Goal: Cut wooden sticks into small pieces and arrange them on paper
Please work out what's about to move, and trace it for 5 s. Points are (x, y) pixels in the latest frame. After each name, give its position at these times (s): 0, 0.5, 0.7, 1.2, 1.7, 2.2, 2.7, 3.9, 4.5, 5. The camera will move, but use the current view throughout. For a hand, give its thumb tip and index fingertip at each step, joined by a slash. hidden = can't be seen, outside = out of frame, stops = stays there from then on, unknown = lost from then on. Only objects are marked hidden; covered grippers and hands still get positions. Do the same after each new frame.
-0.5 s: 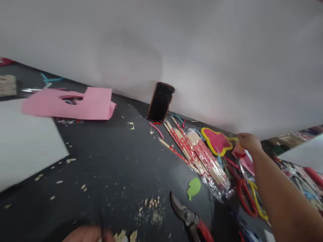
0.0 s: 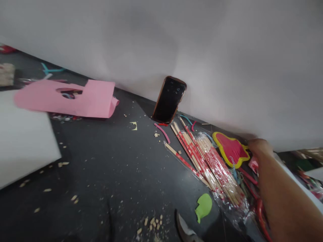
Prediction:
pruning shears with red and cream handles: (189, 235) (189, 235) (189, 235) (189, 235) (189, 235) (189, 235) (189, 235) (189, 235) (201, 236) outside

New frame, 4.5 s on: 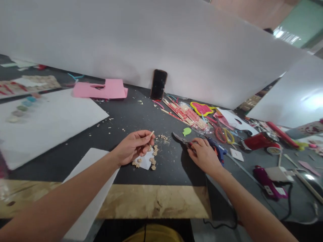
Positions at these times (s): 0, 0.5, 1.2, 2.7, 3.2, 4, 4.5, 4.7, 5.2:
pruning shears with red and cream handles: (187, 144) (205, 125) (186, 143) (173, 149) (172, 150) (173, 154) (174, 150) (174, 150) (172, 154)
thin wooden stick: (151, 135) (152, 135) (151, 131) (154, 139) (157, 140) (156, 143) (156, 141) (156, 141) (156, 144)
left hand: (153, 136)/(153, 138) (154, 136)/(155, 138) (153, 132)/(154, 134) (158, 137)/(157, 144) (161, 139)/(159, 148) (160, 141)/(158, 152) (161, 141)/(160, 145) (161, 140)/(161, 147) (159, 144)/(159, 152)
right hand: (190, 150)/(191, 153) (219, 141)/(209, 139) (181, 153)/(181, 146) (185, 158)/(176, 151) (183, 158)/(172, 141) (181, 158)/(177, 146) (183, 155)/(178, 141) (182, 156)/(177, 140) (181, 158)/(176, 143)

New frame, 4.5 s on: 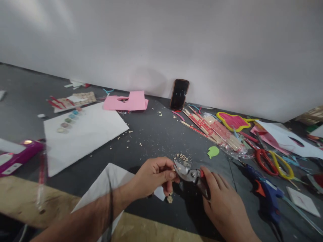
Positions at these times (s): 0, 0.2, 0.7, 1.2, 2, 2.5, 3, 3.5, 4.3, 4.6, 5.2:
pruning shears with red and cream handles: (195, 176) (195, 176) (193, 181) (194, 177) (193, 181) (194, 177) (192, 179) (194, 176) (192, 183) (194, 177) (192, 181)
thin wooden stick: (173, 171) (173, 171) (173, 175) (174, 173) (174, 175) (173, 174) (173, 175) stops
left hand: (180, 173)/(178, 174) (180, 172)/(180, 180) (177, 177)/(177, 186) (182, 176)/(179, 176) (179, 177)/(180, 186) (181, 177)/(176, 177) (181, 178)/(175, 184) (181, 180)/(177, 181) (180, 181)/(177, 187) (182, 179)/(178, 180) (179, 178)/(174, 184)
right hand: (208, 188)/(201, 168) (207, 189)/(201, 166) (206, 192)/(198, 170) (207, 189)/(200, 169) (208, 195)/(198, 174) (208, 188)/(200, 165) (207, 192)/(197, 167) (209, 190)/(200, 169) (210, 198)/(198, 173) (208, 189)/(200, 169) (208, 193)/(198, 169)

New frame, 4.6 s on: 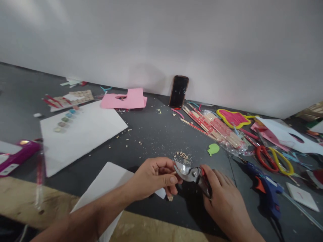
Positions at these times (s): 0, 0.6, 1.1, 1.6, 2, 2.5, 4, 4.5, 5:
left hand: (183, 178)/(179, 179) (180, 177)/(175, 183) (182, 176)/(177, 176) (179, 174)/(173, 182) (180, 175)/(173, 182) (181, 174)/(177, 181) (181, 174)/(176, 178) (181, 178)/(176, 184) (182, 177)/(178, 181)

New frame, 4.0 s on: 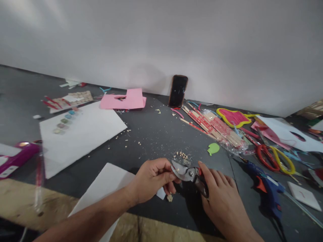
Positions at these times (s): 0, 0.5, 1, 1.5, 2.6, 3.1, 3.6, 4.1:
left hand: (179, 174)/(175, 178) (180, 179)/(175, 184) (180, 178)/(176, 181) (177, 176)/(175, 188) (179, 178)/(175, 180) (178, 180)/(174, 186) (178, 178)/(177, 180) (176, 178)/(175, 185)
right hand: (206, 185)/(198, 163) (207, 189)/(196, 166) (210, 190)/(198, 169) (209, 195)/(195, 173) (206, 186)/(198, 164) (210, 188)/(198, 164) (207, 188)/(198, 169) (206, 187)/(197, 164)

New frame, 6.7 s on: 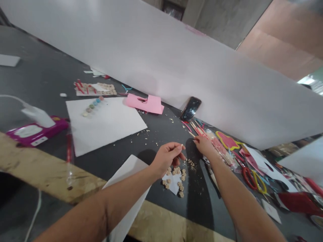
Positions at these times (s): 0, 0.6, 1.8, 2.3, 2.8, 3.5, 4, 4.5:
pruning shears with red and cream handles: (212, 173) (212, 173) (262, 172) (250, 165) (215, 175) (199, 173) (198, 173) (199, 178)
thin wooden stick: (181, 146) (182, 148) (186, 157) (187, 156) (188, 157) (188, 160) (188, 162) (191, 167)
left hand: (183, 146)/(184, 149) (185, 148)/(185, 152) (189, 157)/(187, 159) (190, 156)/(189, 159) (190, 157)/(189, 160) (192, 160)/(190, 166) (191, 163)/(190, 170) (196, 167)/(193, 176)
right hand: (192, 141)/(193, 137) (191, 161)/(191, 157) (253, 181)/(246, 172) (248, 188)/(237, 179) (215, 186)/(209, 175) (207, 192)/(198, 178) (207, 190)/(201, 177) (200, 186)/(201, 172)

